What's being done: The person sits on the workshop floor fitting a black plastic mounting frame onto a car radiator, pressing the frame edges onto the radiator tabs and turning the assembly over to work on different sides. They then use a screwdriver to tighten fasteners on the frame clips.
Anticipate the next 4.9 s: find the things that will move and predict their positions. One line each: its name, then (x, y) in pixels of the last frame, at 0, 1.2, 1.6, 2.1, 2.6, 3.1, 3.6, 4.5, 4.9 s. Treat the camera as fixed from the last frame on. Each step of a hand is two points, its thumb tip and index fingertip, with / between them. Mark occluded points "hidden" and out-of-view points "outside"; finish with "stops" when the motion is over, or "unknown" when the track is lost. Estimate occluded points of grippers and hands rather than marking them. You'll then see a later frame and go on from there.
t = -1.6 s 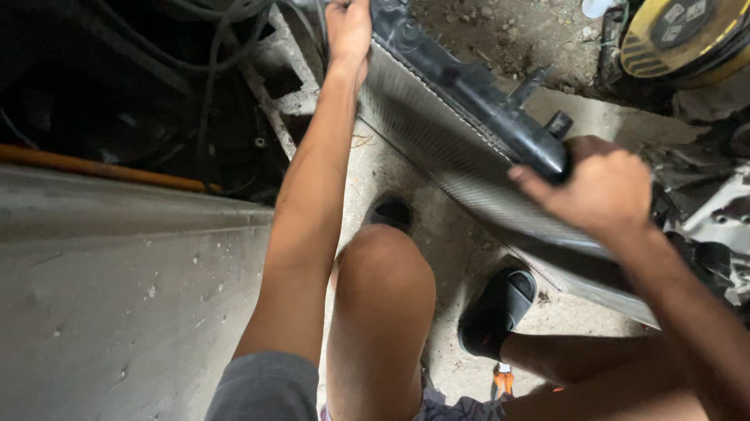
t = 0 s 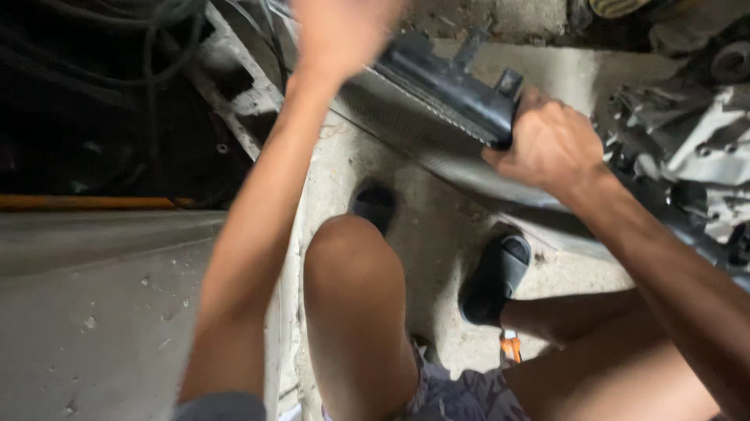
car radiator with black plastic tank: (480, 134) (507, 150) (511, 158) (514, 160) (516, 157) (484, 143) (483, 134) (501, 147) (500, 139)
orange-handled pliers: (511, 346) (511, 346) (511, 346) (511, 346) (511, 346) (511, 346) hidden hidden (524, 247)
left hand: (435, 46)/(409, 25) (481, 140)/(532, 101) (499, 157)/(539, 128) (509, 157)/(544, 129) (505, 154)/(522, 136) (490, 161)/(515, 116) (480, 162)/(508, 104) (501, 141)/(514, 123) (504, 138)/(517, 121)
right hand: (491, 156)/(537, 126) (549, 208)/(589, 156) (545, 207)/(591, 155) (545, 207)/(592, 155) (546, 204)/(593, 146) (700, 375)/(690, 373) (498, 346)/(515, 346) unknown

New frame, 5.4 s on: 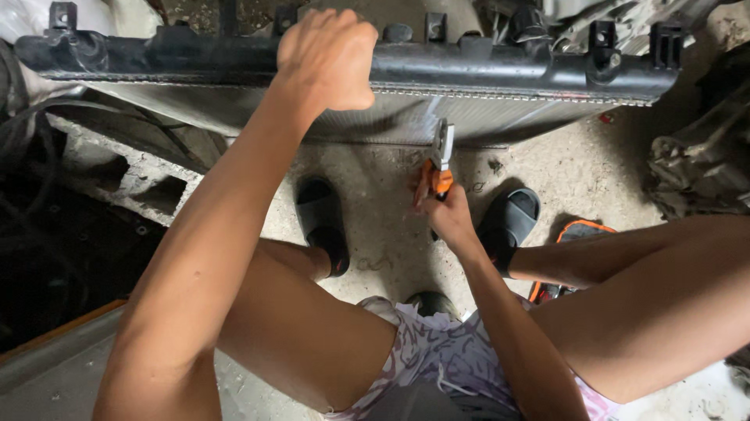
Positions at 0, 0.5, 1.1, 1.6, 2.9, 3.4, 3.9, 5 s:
orange-handled pliers: (438, 171) (441, 148) (438, 148) (436, 147) (442, 157) (437, 224) (442, 200) (441, 140)
right hand: (424, 200)/(420, 188) (425, 170)/(427, 151) (423, 155)/(425, 139) (418, 150)/(419, 144) (423, 177)/(424, 168) (427, 231)/(425, 222) (430, 217)/(433, 208) (427, 142)/(425, 142)

